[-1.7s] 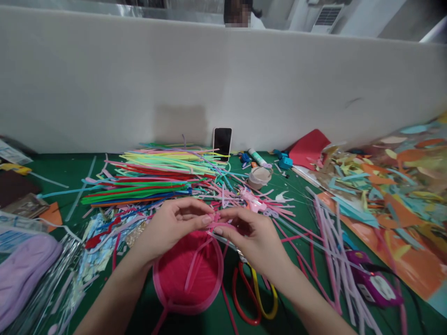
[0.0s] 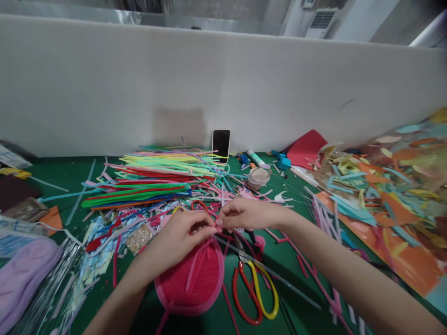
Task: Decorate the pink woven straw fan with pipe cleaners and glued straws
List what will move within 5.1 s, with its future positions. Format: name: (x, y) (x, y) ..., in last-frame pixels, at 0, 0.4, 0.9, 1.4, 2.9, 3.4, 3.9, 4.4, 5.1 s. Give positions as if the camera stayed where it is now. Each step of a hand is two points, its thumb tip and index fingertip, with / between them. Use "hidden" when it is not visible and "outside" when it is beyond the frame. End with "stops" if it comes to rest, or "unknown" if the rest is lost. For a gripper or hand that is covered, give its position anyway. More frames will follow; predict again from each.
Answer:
pink pipe cleaner curled into a small flower: (217, 225) (215, 221) (212, 216) (200, 200) (205, 215) (206, 215) (210, 212) (211, 208) (213, 216)
left hand: (217, 227)/(217, 235) (213, 220)/(214, 225) (208, 212)/(211, 216) (200, 196)/(198, 197) (206, 208)/(207, 211) (211, 213)/(209, 219) (212, 215)/(212, 218) (214, 210)/(214, 215) (215, 216)/(214, 222)
right hand: (219, 225)/(227, 233) (212, 224)/(219, 227) (211, 215)/(211, 222) (205, 208)/(200, 203) (209, 212)/(210, 212) (208, 214)/(209, 216) (213, 210)/(215, 214) (214, 208)/(216, 213) (215, 215)/(213, 214)

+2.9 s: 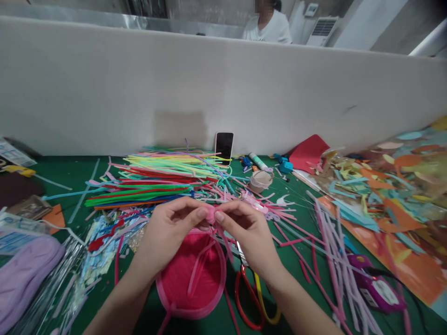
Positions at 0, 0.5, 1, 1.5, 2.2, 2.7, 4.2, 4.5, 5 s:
pink pipe cleaner curled into a small flower: (211, 216) (211, 216) (216, 214) (217, 210) (218, 217) (219, 220) (223, 218) (220, 218) (224, 223)
left hand: (212, 210)/(212, 212) (216, 214)/(214, 221) (217, 216)/(217, 220) (220, 212)/(219, 216) (220, 217)/(219, 224) (216, 218)/(217, 223) (215, 218)/(221, 221) (216, 215)/(218, 218) (219, 225)/(223, 230)
right hand: (215, 214)/(215, 214) (214, 215)/(215, 217) (219, 211)/(220, 215) (220, 209)/(221, 214) (220, 216)/(218, 215) (222, 218)/(219, 215) (222, 209)/(221, 217) (223, 215)/(220, 217) (224, 225)/(225, 225)

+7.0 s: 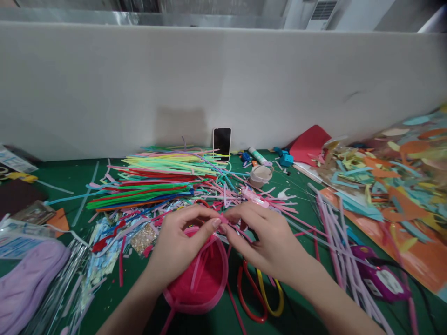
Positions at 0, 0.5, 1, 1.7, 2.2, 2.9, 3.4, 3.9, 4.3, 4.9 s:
pink pipe cleaner curled into a small flower: (222, 222) (221, 218) (223, 212) (221, 212) (217, 213) (219, 215) (217, 219) (248, 234) (271, 246) (304, 262)
long pink pipe cleaner: hidden hidden hidden hidden hidden hidden hidden (235, 245) (256, 247) (227, 240)
translucent plastic straw: (271, 268) (271, 268) (271, 268) (271, 268) (271, 268) (271, 268) (271, 268) (271, 268) (271, 268) (254, 253)
left hand: (219, 220)/(223, 223) (217, 220)/(222, 221) (221, 220)/(222, 222) (216, 215)/(217, 220) (216, 220)/(219, 226) (217, 216)/(218, 222) (218, 217)/(217, 224) (218, 237)/(218, 245) (202, 218)/(201, 220) (199, 237)/(189, 256)
right hand: (226, 226)/(224, 224) (221, 217)/(224, 222) (228, 206)/(225, 211) (227, 207)/(224, 210) (215, 215)/(216, 212) (220, 213)/(219, 209) (220, 214)/(220, 213) (250, 256)/(245, 239) (295, 258)/(293, 265) (248, 247)/(244, 248)

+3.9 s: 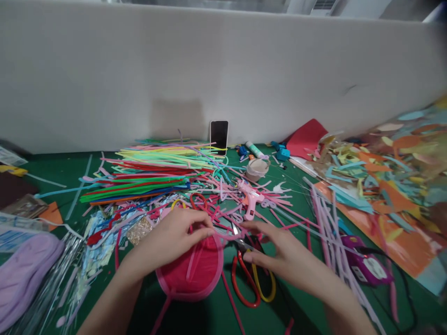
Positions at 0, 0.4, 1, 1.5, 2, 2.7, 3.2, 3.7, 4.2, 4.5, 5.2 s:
pink pipe cleaner curled into a small flower: (242, 226) (265, 237) (295, 252) stops
long pink pipe cleaner: (230, 236) (251, 239) (223, 232) (188, 230) (194, 227) (212, 218) (198, 226) (198, 226) (187, 225) stops
translucent plastic straw: (266, 258) (266, 258) (249, 245) (197, 297) (122, 274) (136, 240) (150, 206) (164, 200) (158, 195) hidden hidden
left hand: (213, 229)/(213, 237) (197, 210)/(197, 213) (195, 229)/(184, 248) (167, 211)/(172, 222) (129, 196)/(129, 205) (182, 198)/(190, 193) (188, 208)/(192, 207) (196, 210)/(199, 208) (196, 204)/(195, 212) (189, 200)/(190, 211) (189, 202)/(190, 216)
right hand: (245, 247)/(240, 231) (288, 249)/(286, 255) (243, 239)/(239, 239) (189, 224)/(191, 225) (192, 175)/(194, 168) (222, 174)/(223, 190) (184, 195)/(187, 203) (187, 198)/(189, 201) (192, 193)/(193, 194) (187, 210)/(177, 187) (194, 205)/(187, 205)

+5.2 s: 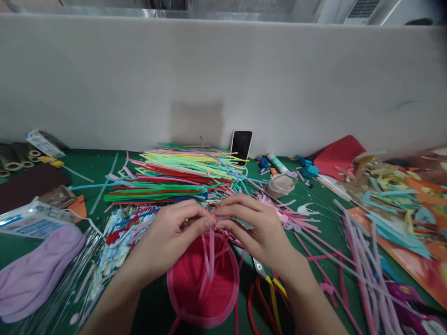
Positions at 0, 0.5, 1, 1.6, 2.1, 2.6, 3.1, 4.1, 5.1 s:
long pink pipe cleaner: (211, 240) (208, 226) (190, 207) (216, 199) (231, 225) (227, 208) (243, 226) (243, 192) (236, 198)
translucent plastic straw: hidden hidden hidden hidden (170, 267) (172, 266) (173, 264) (197, 197) (194, 201)
left hand: (214, 218)/(213, 232) (204, 221)/(209, 205) (192, 215)/(202, 197) (206, 219)/(209, 224) (209, 212)/(217, 212) (217, 224)/(216, 235) (218, 212)/(217, 221) (223, 212)/(228, 216) (209, 214)/(216, 213)
right hand: (220, 222)/(212, 221) (220, 220)/(210, 223) (222, 226)/(210, 232) (231, 201)/(224, 196) (238, 219)/(233, 226) (238, 202)/(237, 208) (256, 217)/(251, 225) (265, 190)/(255, 194) (251, 198)/(248, 204)

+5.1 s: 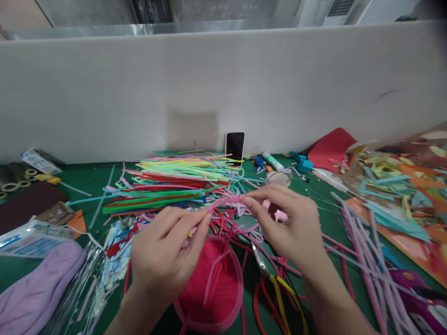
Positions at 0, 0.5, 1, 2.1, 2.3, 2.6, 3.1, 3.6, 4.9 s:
long pink pipe cleaner: (229, 200) (239, 198) (214, 246) (220, 222) (233, 225) (256, 225) (212, 225) (218, 203) (208, 208)
translucent plastic straw: (188, 207) (186, 209) (128, 287) (192, 225) (196, 226) (198, 222) hidden hidden hidden
left hand: (204, 219)/(210, 217) (211, 207)/(218, 207) (192, 215)/(200, 212) (187, 230)/(202, 223) (191, 231)/(209, 225) (171, 229)/(186, 224) (215, 223)/(215, 213) (205, 206)/(201, 208) (205, 207)/(205, 195)
right hand: (244, 198)/(242, 205) (262, 195)/(254, 203) (236, 234)/(237, 241) (215, 231)/(212, 203) (213, 229)/(213, 228) (236, 225)/(239, 229) (218, 215)/(215, 205) (237, 207)/(234, 195) (215, 217)/(213, 218)

